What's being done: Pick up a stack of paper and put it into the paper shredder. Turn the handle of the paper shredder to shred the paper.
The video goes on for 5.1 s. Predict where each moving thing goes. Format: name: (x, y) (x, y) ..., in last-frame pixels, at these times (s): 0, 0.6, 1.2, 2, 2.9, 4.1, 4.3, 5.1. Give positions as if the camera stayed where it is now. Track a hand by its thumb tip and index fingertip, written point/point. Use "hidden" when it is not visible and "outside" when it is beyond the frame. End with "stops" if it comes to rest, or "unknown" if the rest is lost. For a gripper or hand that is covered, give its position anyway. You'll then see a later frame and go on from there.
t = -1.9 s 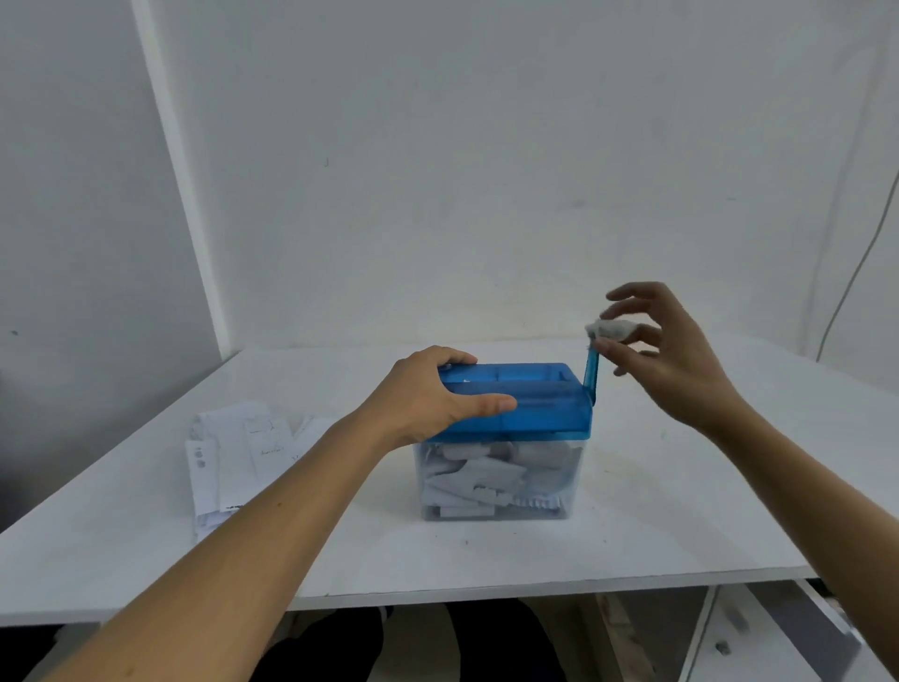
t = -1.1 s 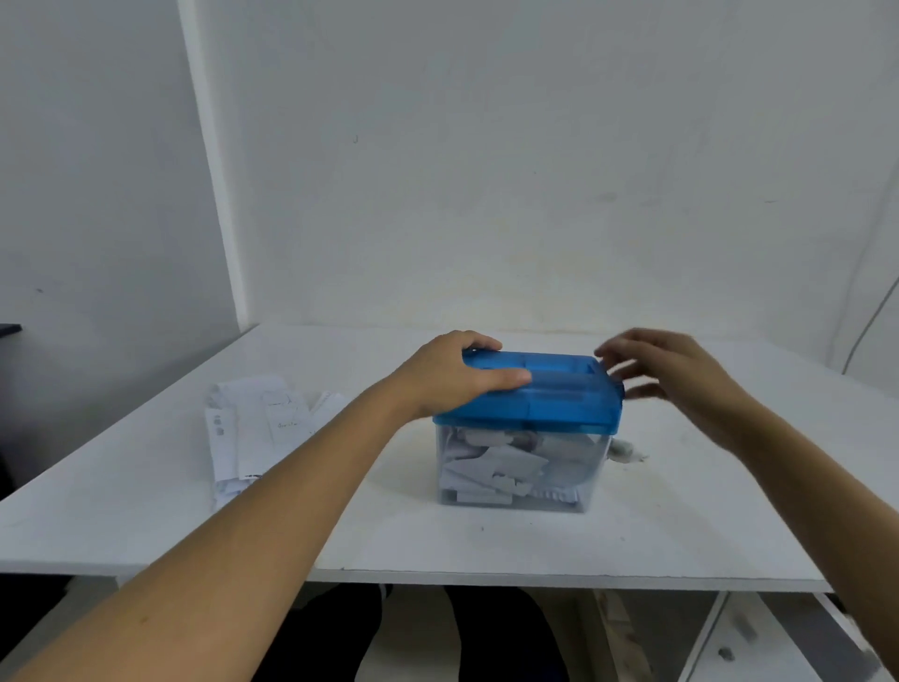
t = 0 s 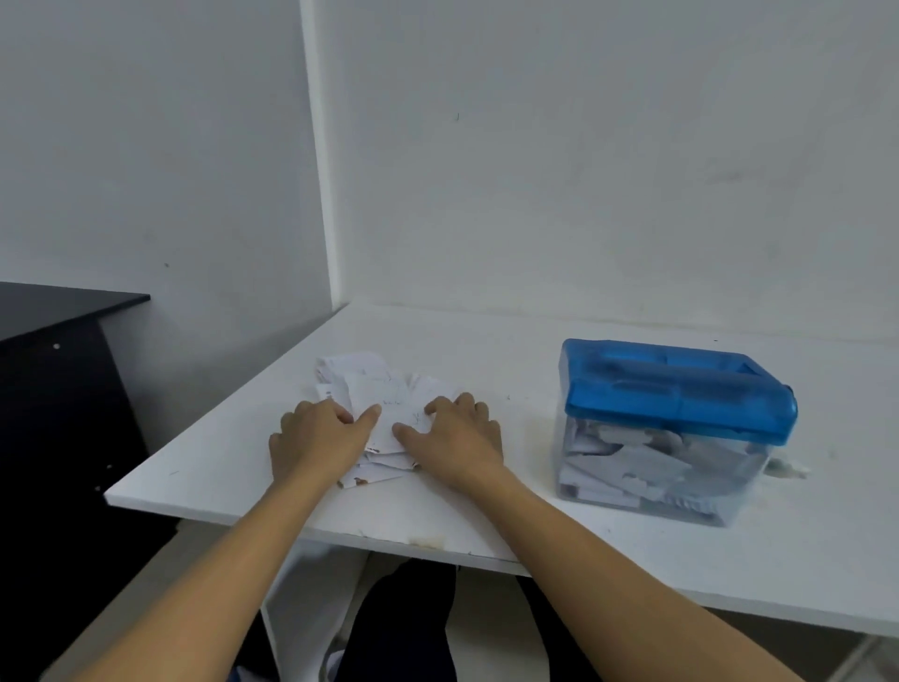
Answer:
shredder crank handle: (782, 467) (782, 467) (782, 467) (782, 467) (772, 464) (809, 408) (803, 390) hidden
paper strips with handwritten diagram: (377, 408) (414, 365) (579, 202) (710, 253) (687, 257) (714, 267) (719, 270) (702, 289)
left hand: (375, 400)/(354, 433) (390, 361)/(378, 395) (540, 259)/(539, 251) (631, 330)/(623, 321) (611, 330)/(610, 326) (658, 340)/(625, 317) (651, 341)/(623, 328) (635, 341)/(634, 322)
right hand: (399, 422)/(430, 414) (432, 366)/(416, 387) (551, 299)/(531, 284) (644, 336)/(647, 315) (738, 492)/(731, 427) (813, 418)/(766, 385) (828, 401)/(776, 397) (731, 387)/(722, 414)

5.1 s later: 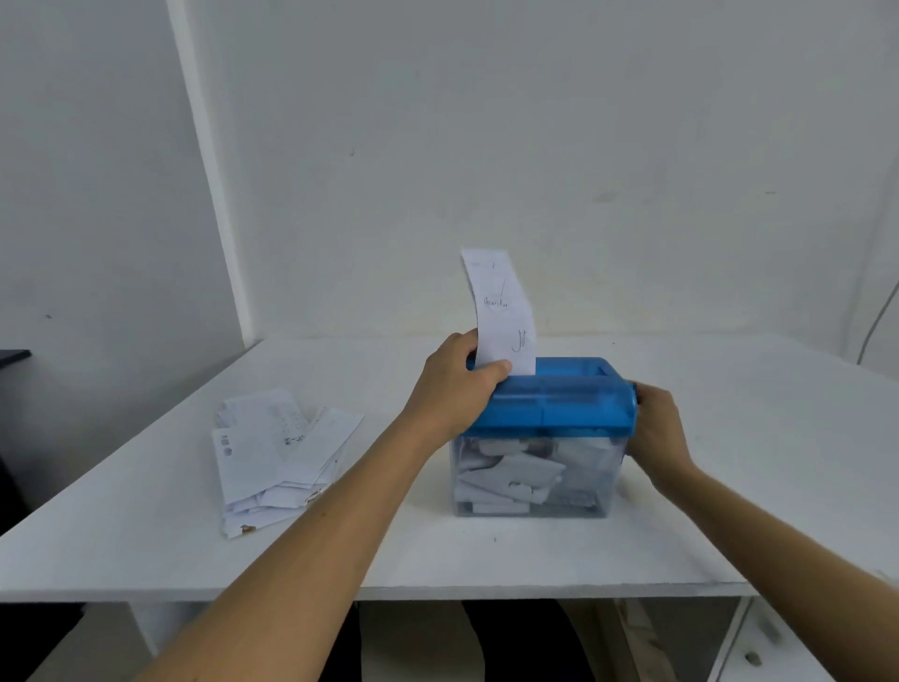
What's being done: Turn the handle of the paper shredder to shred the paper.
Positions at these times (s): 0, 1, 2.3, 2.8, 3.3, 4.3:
shredder crank handle: hidden (669, 348) (671, 362) (626, 364) (645, 462) hidden
paper strips with handwritten diagram: (501, 312) (528, 334) stops
left hand: (503, 357)/(504, 338) (575, 389)/(523, 345) (557, 394)/(515, 340) (563, 392)/(515, 341) (567, 393)/(510, 347) (562, 398)/(509, 359)
right hand: (601, 388)/(597, 414) (660, 348)/(651, 354) (658, 344)/(660, 357) (627, 339)/(618, 359) (622, 465)/(618, 472) (609, 379)/(600, 397)

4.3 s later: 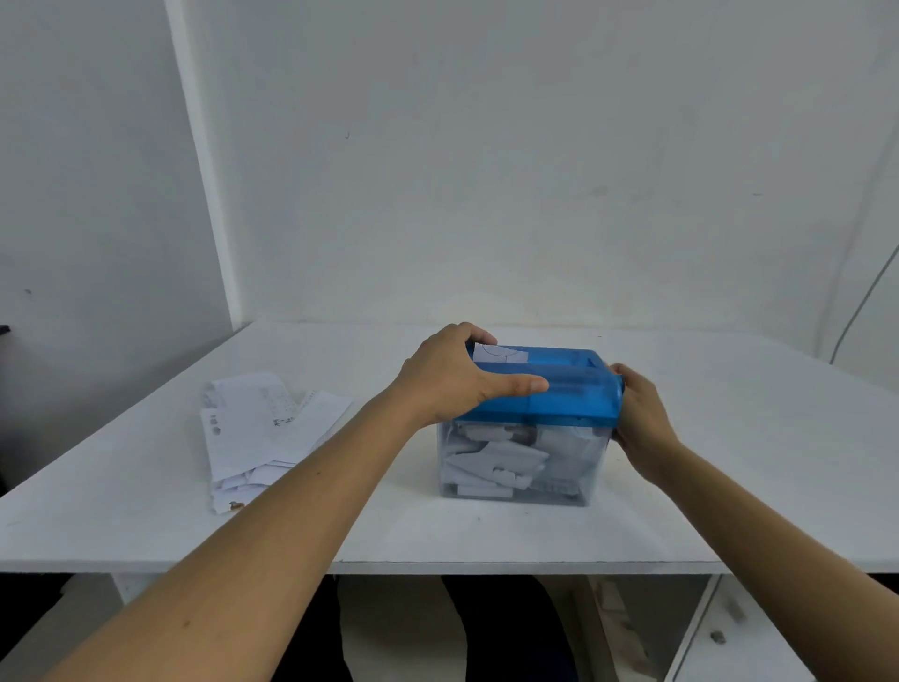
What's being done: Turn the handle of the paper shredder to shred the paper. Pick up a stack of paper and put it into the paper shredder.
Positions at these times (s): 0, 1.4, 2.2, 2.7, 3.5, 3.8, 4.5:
white paper strips with small marks: hidden hidden hidden (310, 418) (317, 417) (318, 414) (330, 412)
left hand: (547, 383)/(498, 345) (544, 378)/(496, 343) (344, 384)/(363, 365) (265, 417)/(253, 410) (307, 414)/(287, 445) (306, 416)/(287, 443) (295, 422)/(321, 426)
right hand: (593, 367)/(584, 385) (598, 406)/(592, 422) (443, 325)/(440, 327) (281, 450)/(307, 425) (318, 439)/(347, 415) (317, 438)/(347, 416) (330, 445)/(350, 398)

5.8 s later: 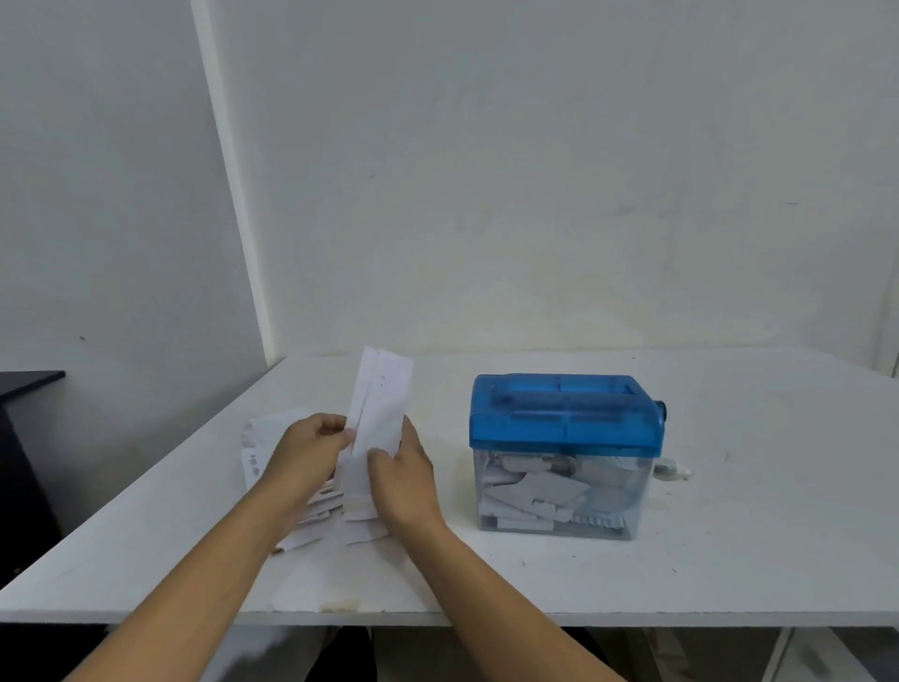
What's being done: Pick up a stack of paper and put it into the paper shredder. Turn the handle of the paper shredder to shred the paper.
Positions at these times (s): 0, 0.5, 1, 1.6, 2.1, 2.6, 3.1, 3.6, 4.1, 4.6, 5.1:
blue-lidded paper shredder: (563, 454) (563, 454) (563, 454) (563, 454) (563, 454) (564, 456) (568, 457) (540, 442) (531, 455) (505, 451) (495, 447)
shredder crank handle: (669, 470) (669, 470) (669, 470) (669, 470) (653, 493) (675, 419) (651, 383) (636, 460) (633, 348) (595, 463) (617, 414)
white paper strips with small marks: (375, 422) (430, 291) (537, 308) (536, 315) (528, 322) (525, 338) stops
left hand: (350, 430)/(359, 429) (425, 324)/(441, 303) (514, 351)/(513, 338) (507, 365)/(508, 379) (506, 366)/(506, 382) (569, 389)/(531, 367) (578, 405)/(536, 362) (551, 408)/(511, 361) (539, 425)/(499, 371) (508, 421)/(473, 384) (510, 423)/(459, 381)
right hand: (378, 452)/(385, 412) (433, 340)/(428, 311) (531, 366)/(528, 332) (581, 339)/(576, 311) (633, 490)/(623, 451) (679, 471)/(715, 447) (617, 343)/(638, 367) (623, 422)/(628, 482) (612, 340)/(617, 362) (577, 426)/(562, 433) (598, 435)/(613, 445)

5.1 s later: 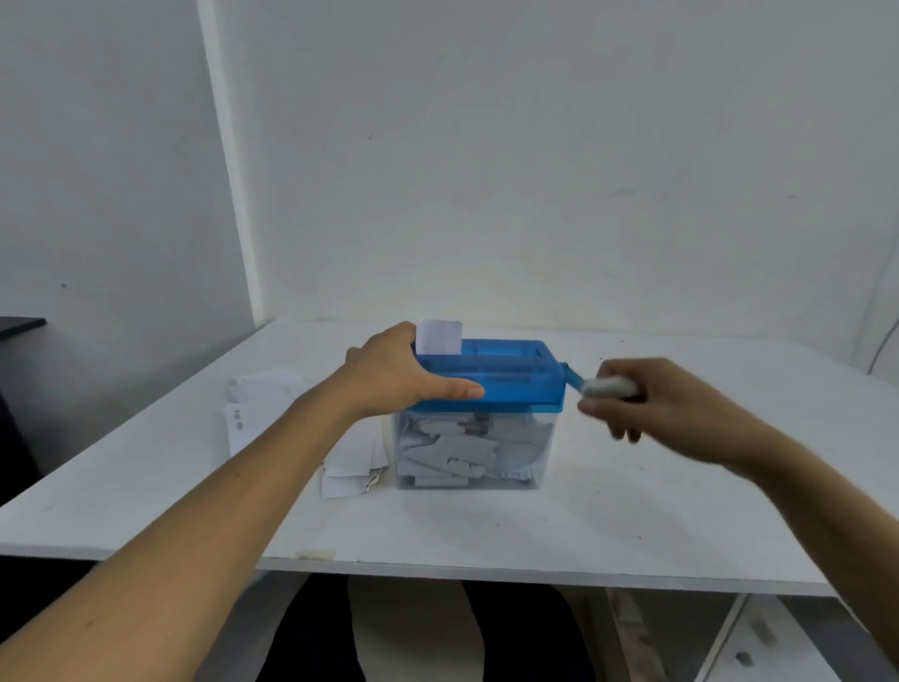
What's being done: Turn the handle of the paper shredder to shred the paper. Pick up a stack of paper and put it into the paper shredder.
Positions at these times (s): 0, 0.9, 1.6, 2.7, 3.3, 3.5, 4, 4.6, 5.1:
shredder crank handle: (597, 385) (571, 419) (573, 323) hidden (572, 337) stops
plain white paper strips: hidden hidden hidden hidden hidden hidden hidden (295, 419) (314, 420)
left hand: (491, 388)/(445, 348) (488, 390)/(451, 336) (480, 395)/(453, 337) (402, 307)/(400, 314) (308, 447)/(311, 429) (308, 447)/(311, 426) (272, 432)/(231, 426) (299, 410)/(298, 456) (268, 412)/(280, 427)
right hand: (577, 405)/(591, 416) (567, 407)/(551, 415) (568, 289)/(568, 310) (451, 281)/(442, 287) (317, 454)/(346, 422) (320, 453)/(348, 431) (323, 457)/(334, 405) (305, 435)/(334, 385) (334, 436)/(357, 377)

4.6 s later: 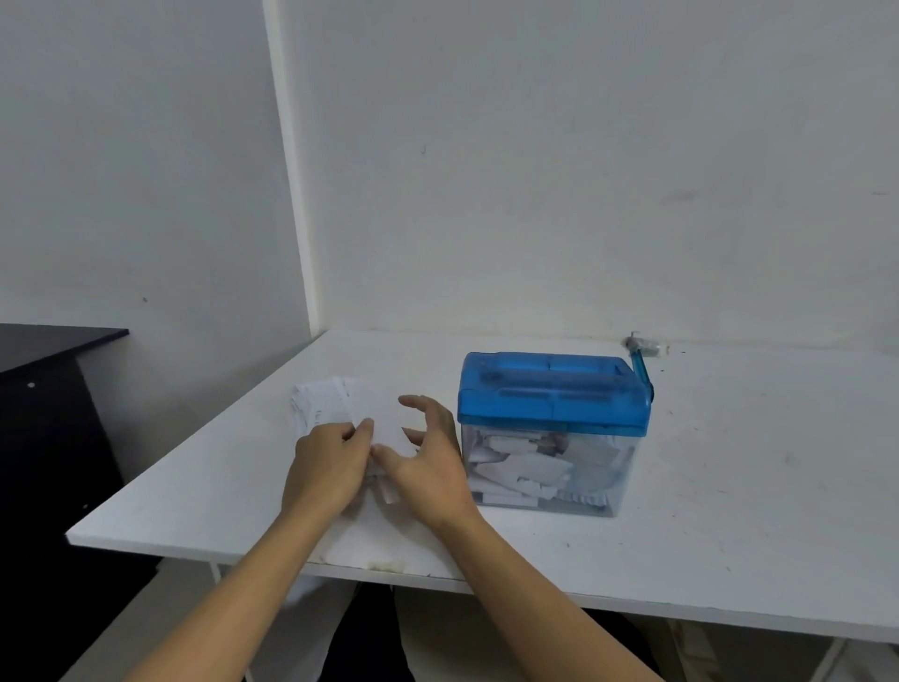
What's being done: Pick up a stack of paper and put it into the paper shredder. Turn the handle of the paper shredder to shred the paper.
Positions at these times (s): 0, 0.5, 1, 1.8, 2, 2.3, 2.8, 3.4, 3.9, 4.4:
shredder crank handle: (639, 349) (639, 349) (639, 349) (639, 349) (639, 349) (639, 349) (639, 349) (639, 349) (637, 365) (634, 382)
plain white paper strips: (362, 429) (379, 430) (380, 424) (399, 288) (451, 248) (513, 273) (525, 287) (520, 292) stops
left hand: (364, 420)/(364, 465) (336, 421)/(347, 436) (376, 421)/(367, 450) (390, 322)/(401, 345) (443, 288)/(439, 306) (506, 311)/(504, 329) (497, 333)/(505, 349) (509, 341)/(509, 349) (504, 337)/(510, 330) (503, 340)/(501, 352)
right hand: (373, 446)/(399, 396) (399, 447)/(420, 388) (395, 433)/(413, 390) (409, 332)/(404, 290) (462, 291)/(456, 265) (539, 329)/(531, 331) (532, 330)/(533, 347) (542, 329)/(534, 330) (614, 309)/(581, 303) (629, 405)/(602, 366)

